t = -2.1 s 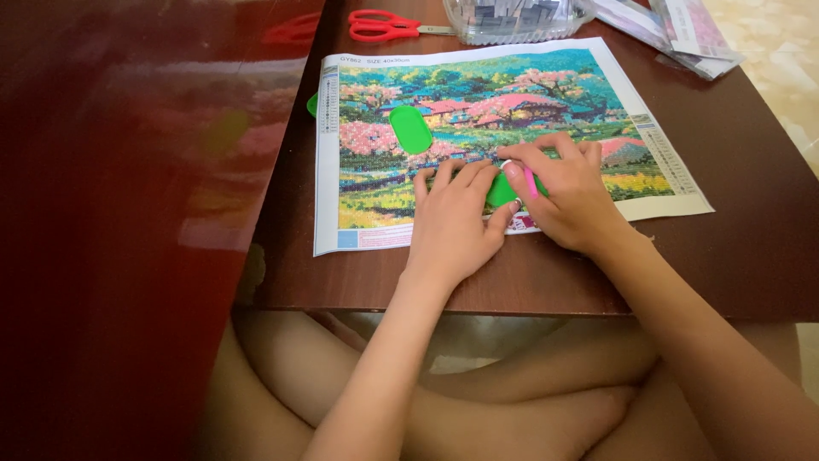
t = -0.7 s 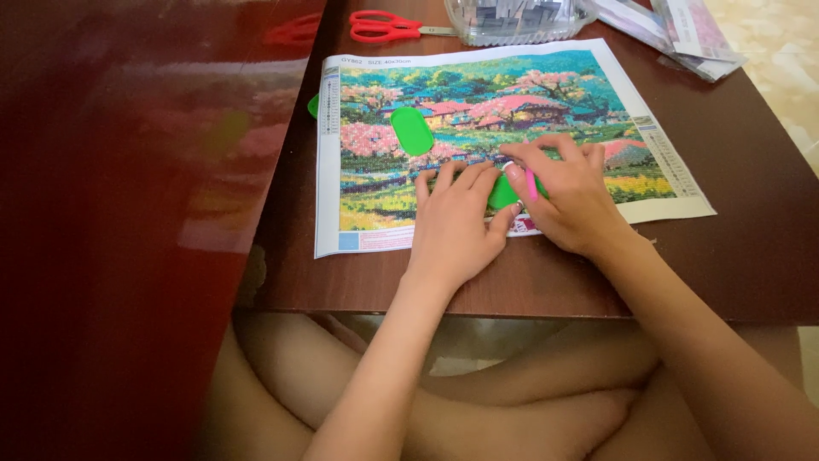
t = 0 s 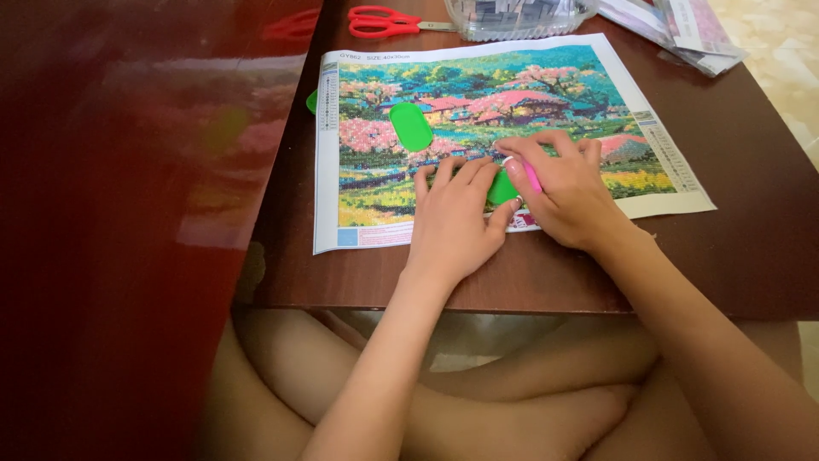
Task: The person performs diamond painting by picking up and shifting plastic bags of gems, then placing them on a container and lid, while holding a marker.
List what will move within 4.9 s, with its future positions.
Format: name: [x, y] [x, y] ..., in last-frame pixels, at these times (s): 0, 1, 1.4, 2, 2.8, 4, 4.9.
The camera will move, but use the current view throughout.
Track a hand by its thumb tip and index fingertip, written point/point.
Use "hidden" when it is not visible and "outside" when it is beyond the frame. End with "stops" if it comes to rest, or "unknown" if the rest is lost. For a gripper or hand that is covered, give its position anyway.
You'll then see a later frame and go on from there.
pink applicator pen: [531, 175] [532, 171] [536, 170] [578, 195] [666, 169] [650, 164] [513, 153]
right hand: [510, 161]/[497, 146] [513, 159]/[513, 145] [515, 156]/[516, 146] [551, 161]/[550, 177] [629, 125]/[621, 145] [630, 139]/[609, 150] [492, 143]/[499, 148]

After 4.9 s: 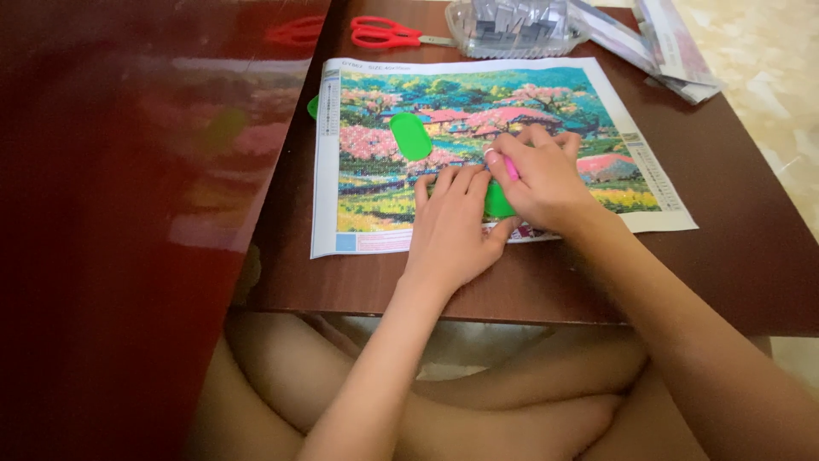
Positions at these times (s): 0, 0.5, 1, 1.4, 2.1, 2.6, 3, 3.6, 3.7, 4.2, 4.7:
pink applicator pen: [509, 166] [502, 146] [429, 113] [438, 123] [457, 131] [600, 152] [611, 152] [557, 193] [554, 193] [556, 193] [567, 191]
green oval tray: [411, 136] [411, 136] [411, 136] [416, 137] [434, 137] [571, 147] [624, 158] [619, 148] stops
green oval tray: [502, 200] [502, 200] [502, 200] [502, 200] [502, 200] [502, 200] [502, 200] [502, 200] [516, 202] [517, 198] [522, 196]
right hand: [490, 156]/[496, 162] [479, 138]/[483, 148] [406, 125]/[417, 110] [434, 134]/[430, 119] [463, 136]/[451, 119] [603, 149]/[596, 139] [595, 151]/[603, 138] [513, 220]/[534, 175] [511, 221]/[530, 178] [519, 216]/[533, 177] [525, 212]/[547, 175]

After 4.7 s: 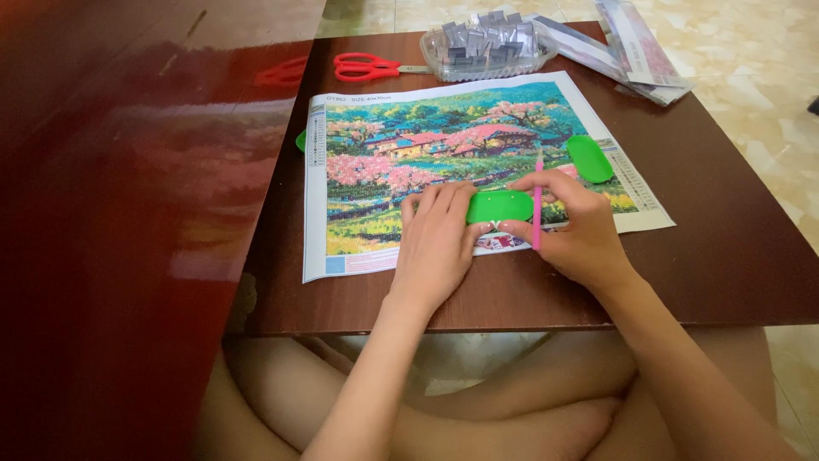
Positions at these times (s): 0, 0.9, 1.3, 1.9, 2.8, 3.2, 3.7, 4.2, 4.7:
pink applicator pen: [537, 200] [578, 197] [579, 185] [594, 172] [572, 28] [579, 29] [636, 155] [594, 185] [537, 183]
green oval tray: [500, 207] [502, 202] [503, 198] [505, 199] [548, 42] [558, 31] [566, 147] [529, 183] [477, 211]
left hand: [489, 225]/[476, 193] [497, 223]/[479, 188] [497, 221]/[477, 187] [495, 222]/[480, 188] [471, 189]/[441, 168] [459, 193]/[436, 170] [397, 208]/[403, 181] [392, 219]/[399, 192] [403, 217]/[409, 194]
right hand: [501, 223]/[517, 186] [536, 196]/[549, 183] [529, 189]/[545, 177] [538, 173]/[550, 175] [572, 39]/[575, 30] [582, 36]/[583, 30] [601, 140]/[608, 142] [555, 169]/[563, 165] [557, 193]/[517, 149]

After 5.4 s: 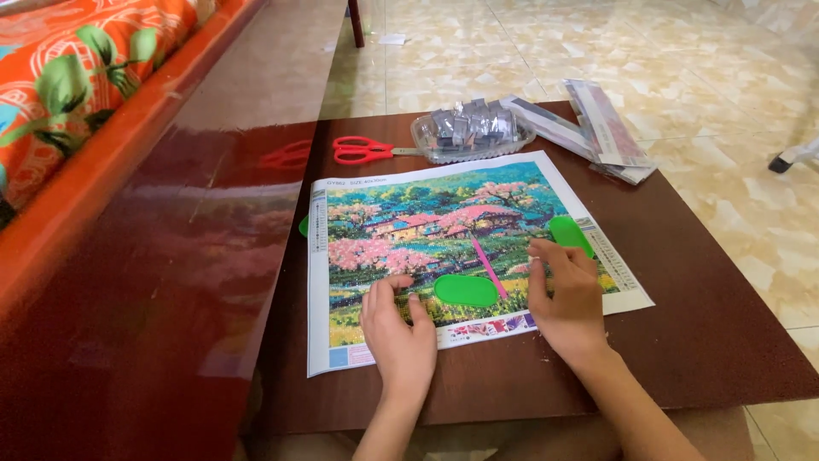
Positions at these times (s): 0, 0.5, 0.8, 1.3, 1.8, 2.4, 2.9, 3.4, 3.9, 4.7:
clear plastic container of gem bags: [472, 132] [472, 132] [471, 131] [466, 154] [466, 169] [460, 160] stops
left hand: [410, 303]/[412, 288] [450, 260]/[450, 240] [428, 234]/[425, 217] [425, 228]/[423, 214] [424, 203]/[436, 180] [415, 200]/[445, 164] [412, 202]/[442, 165] [401, 201]/[420, 194] [402, 185]/[423, 154] [409, 177]/[426, 164]
right hand: [537, 265]/[531, 244] [524, 203]/[521, 194] [513, 168]/[516, 148] [501, 181]/[508, 176] [503, 200]/[518, 181] [497, 180]/[489, 163] [471, 189]/[470, 173] [469, 179]/[470, 170] [478, 172]/[476, 172] [491, 168]/[487, 160]

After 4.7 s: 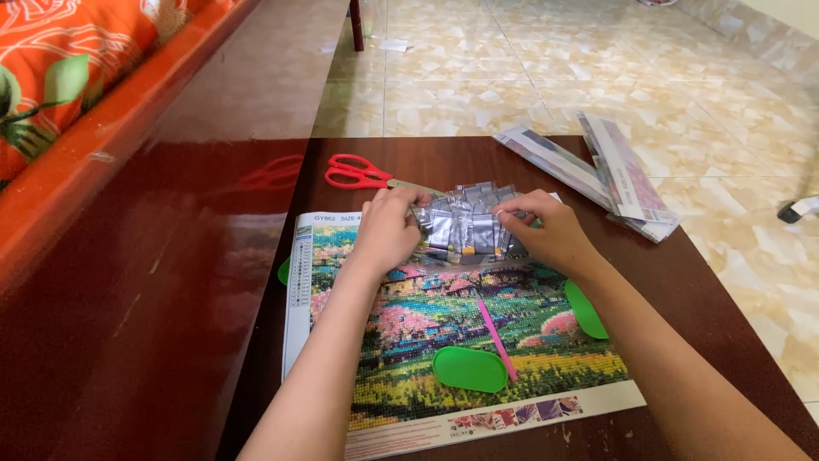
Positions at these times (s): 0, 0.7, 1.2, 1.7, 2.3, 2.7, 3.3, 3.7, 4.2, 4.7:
left hand: [409, 221]/[429, 207] [425, 211]/[439, 194] [448, 219]/[449, 204] [444, 221]/[444, 215] [428, 207]/[430, 210] [423, 207]/[426, 218] [459, 216]/[462, 214] [448, 231]/[486, 241] [445, 222]/[465, 223] [456, 226]/[470, 194]
right hand: [502, 216]/[497, 206] [515, 226]/[510, 212] [497, 231]/[497, 218] [504, 228]/[502, 220] [519, 224]/[518, 216] [530, 214]/[527, 197] [527, 216]/[517, 202] [541, 198]/[539, 191] [525, 193]/[517, 194] [538, 210]/[513, 193]

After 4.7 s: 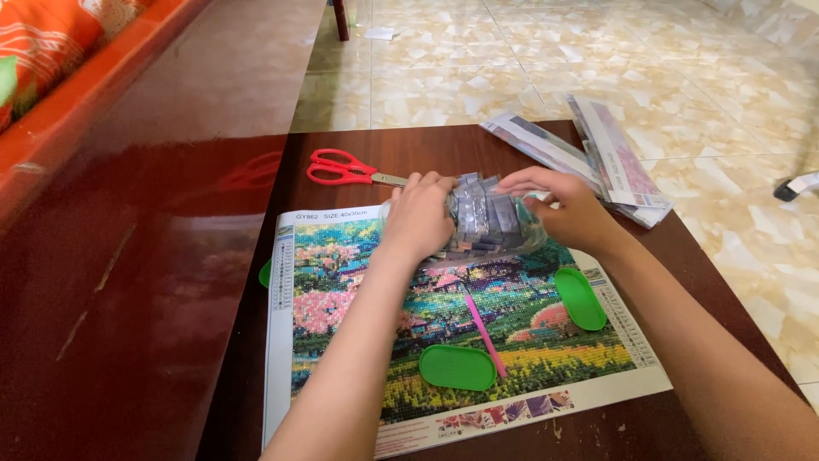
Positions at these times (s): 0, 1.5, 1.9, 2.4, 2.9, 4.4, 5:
small plastic bag of gems: hidden hidden hidden hidden hidden [426, 205] [403, 167]
left hand: [443, 219]/[456, 185] [437, 213]/[447, 207] [449, 213]/[448, 198] [466, 235]/[454, 199] [464, 215]/[456, 207] [411, 200]/[403, 201] [375, 150]/[373, 159]
right hand: [526, 200]/[499, 183] [535, 192]/[510, 187] [516, 218]/[512, 188] [531, 200]/[523, 182] [551, 204]/[520, 185] [463, 205]/[454, 199] [534, 215]/[543, 236]

